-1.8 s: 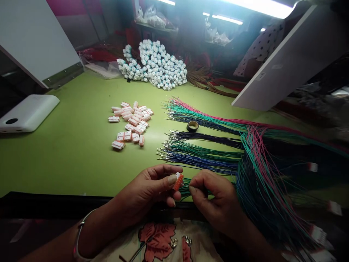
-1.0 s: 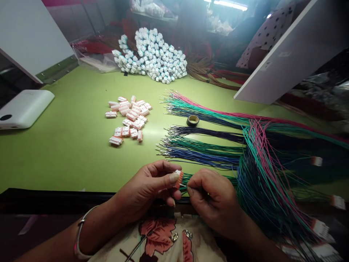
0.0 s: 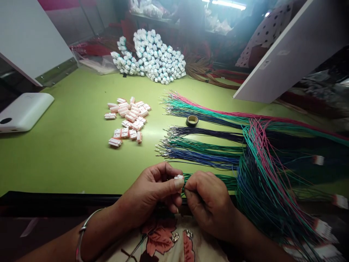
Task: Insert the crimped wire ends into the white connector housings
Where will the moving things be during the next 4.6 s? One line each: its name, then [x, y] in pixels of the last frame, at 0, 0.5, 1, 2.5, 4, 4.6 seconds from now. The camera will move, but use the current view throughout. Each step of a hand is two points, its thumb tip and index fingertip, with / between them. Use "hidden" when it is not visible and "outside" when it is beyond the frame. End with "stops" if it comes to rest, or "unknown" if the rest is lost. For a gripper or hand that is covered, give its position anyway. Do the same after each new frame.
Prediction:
blue crimped wire: hidden hidden [199, 163] [186, 186] [182, 186] [182, 189]
left hand: [185, 180]/[179, 178] [185, 182]/[179, 179] [180, 181]/[176, 179] [179, 178]/[180, 178] [182, 181]/[178, 179] [182, 181]/[178, 180]
right hand: [190, 190]/[190, 200] [188, 191]/[188, 201] [202, 165]/[201, 169] [193, 186]/[194, 195] [185, 182]/[188, 195] [184, 187]/[185, 197]

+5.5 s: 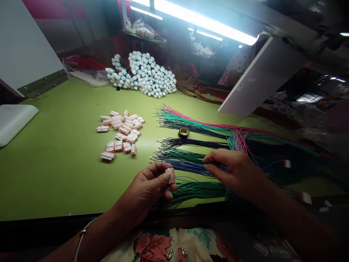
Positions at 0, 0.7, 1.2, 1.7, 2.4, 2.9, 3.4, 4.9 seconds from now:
green crimped wire: hidden [189, 153] [182, 163] [182, 179] [181, 180] stops
left hand: [174, 174]/[172, 171] [173, 174]/[173, 171] [172, 174]/[173, 170] [174, 174]/[175, 171] [175, 175]/[176, 173] [175, 175]/[176, 174] [176, 176]/[176, 174] [178, 176]/[178, 177]
right hand: [206, 166]/[204, 169] [194, 155]/[194, 160] [186, 164]/[187, 168] [186, 178]/[187, 183] [186, 180]/[186, 185] [187, 181]/[188, 186] [189, 182]/[189, 189] [184, 183]/[187, 189]

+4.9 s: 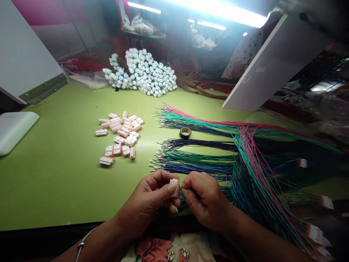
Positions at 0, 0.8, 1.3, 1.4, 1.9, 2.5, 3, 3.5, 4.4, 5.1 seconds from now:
white and orange connector housing: [174, 188] [171, 167] [171, 168] [171, 168] [175, 170] [174, 170] [175, 171] [175, 172] [174, 173] [171, 165]
black crimped wire: hidden [189, 138] [192, 137] [188, 139] [184, 167] [182, 169] [181, 170] [181, 169] [181, 172] [191, 173]
left hand: [178, 183]/[178, 183] [176, 164]/[173, 161] [175, 164]/[173, 162] [175, 164]/[174, 162] [176, 168]/[177, 163] [176, 168]/[177, 164] [178, 168]/[178, 165] [179, 169]/[179, 166] [178, 171]/[179, 169] [175, 163]/[174, 161]
right hand: [185, 190]/[188, 198] [194, 142]/[194, 144] [194, 138]/[195, 141] [192, 141]/[192, 144] [190, 168]/[191, 173] [187, 169]/[188, 176] [185, 170]/[190, 178] [180, 168]/[186, 176] [183, 172]/[187, 180] [196, 140]/[195, 143]

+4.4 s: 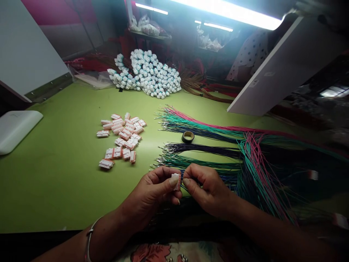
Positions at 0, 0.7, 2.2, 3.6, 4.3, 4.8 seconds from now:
white and orange connector housing: [176, 182] [173, 173] [172, 175] [174, 177] [176, 179] [176, 181]
black crimped wire: [183, 180] [194, 182] [193, 184] [192, 186] [192, 188] [192, 189]
dark blue crimped wire: hidden hidden [199, 134] [186, 170] [186, 175] [185, 175]
left hand: [181, 180]/[181, 177] [177, 171]/[176, 168] [176, 171]/[176, 169] [177, 174]/[179, 172] [179, 176]/[181, 173] [178, 177]/[181, 174]
right hand: [185, 181]/[189, 190] [200, 146]/[198, 149] [204, 133]/[205, 136] [190, 171]/[191, 176] [189, 176]/[192, 180] [188, 177]/[191, 181]

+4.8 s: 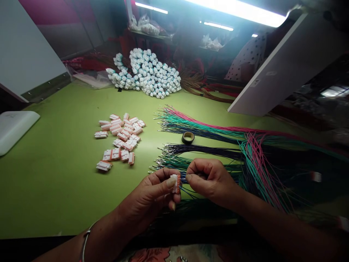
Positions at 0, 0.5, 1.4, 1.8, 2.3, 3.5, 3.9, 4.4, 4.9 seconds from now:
dark blue crimped wire: [184, 178] [183, 183] [182, 182] [182, 178] [194, 184] [192, 187] [192, 187] [193, 188] hidden
teal crimped wire: hidden hidden hidden hidden hidden [201, 126] [202, 125] [207, 123] [178, 163]
right hand: [187, 180]/[192, 185] [185, 183]/[191, 188] [185, 183]/[189, 190] [184, 178]/[187, 185] [196, 147]/[195, 146] [202, 127]/[203, 124] [203, 127]/[204, 124] [209, 122]/[207, 122] [183, 163]/[182, 168]

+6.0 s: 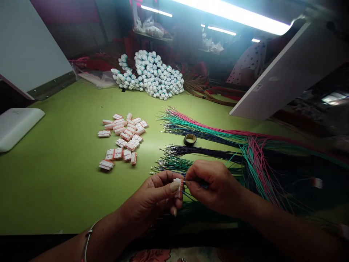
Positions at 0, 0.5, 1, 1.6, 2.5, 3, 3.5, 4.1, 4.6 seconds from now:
white and orange connector housing: [179, 188] [178, 188] [177, 186] [174, 181] [174, 182] [174, 182] [175, 182] stops
teal crimped wire: [185, 182] [184, 182] [184, 178] [201, 166] [201, 167] [201, 167] [187, 176] hidden hidden
pink crimped wire: hidden hidden hidden [203, 124] [205, 115] [197, 115] [188, 169] [185, 176] [185, 177]
left hand: [182, 184]/[183, 182] [182, 184]/[183, 182] [181, 182]/[182, 181] [178, 176]/[179, 175] [177, 176]/[177, 175] [178, 175]/[177, 175] [179, 179]/[180, 176] stops
right hand: [191, 183]/[190, 189] [189, 182]/[190, 187] [187, 181]/[189, 186] [205, 124]/[205, 124] [206, 114]/[206, 120] [199, 114]/[200, 120] [193, 169]/[193, 175] [191, 176]/[191, 183] [190, 177]/[191, 184]

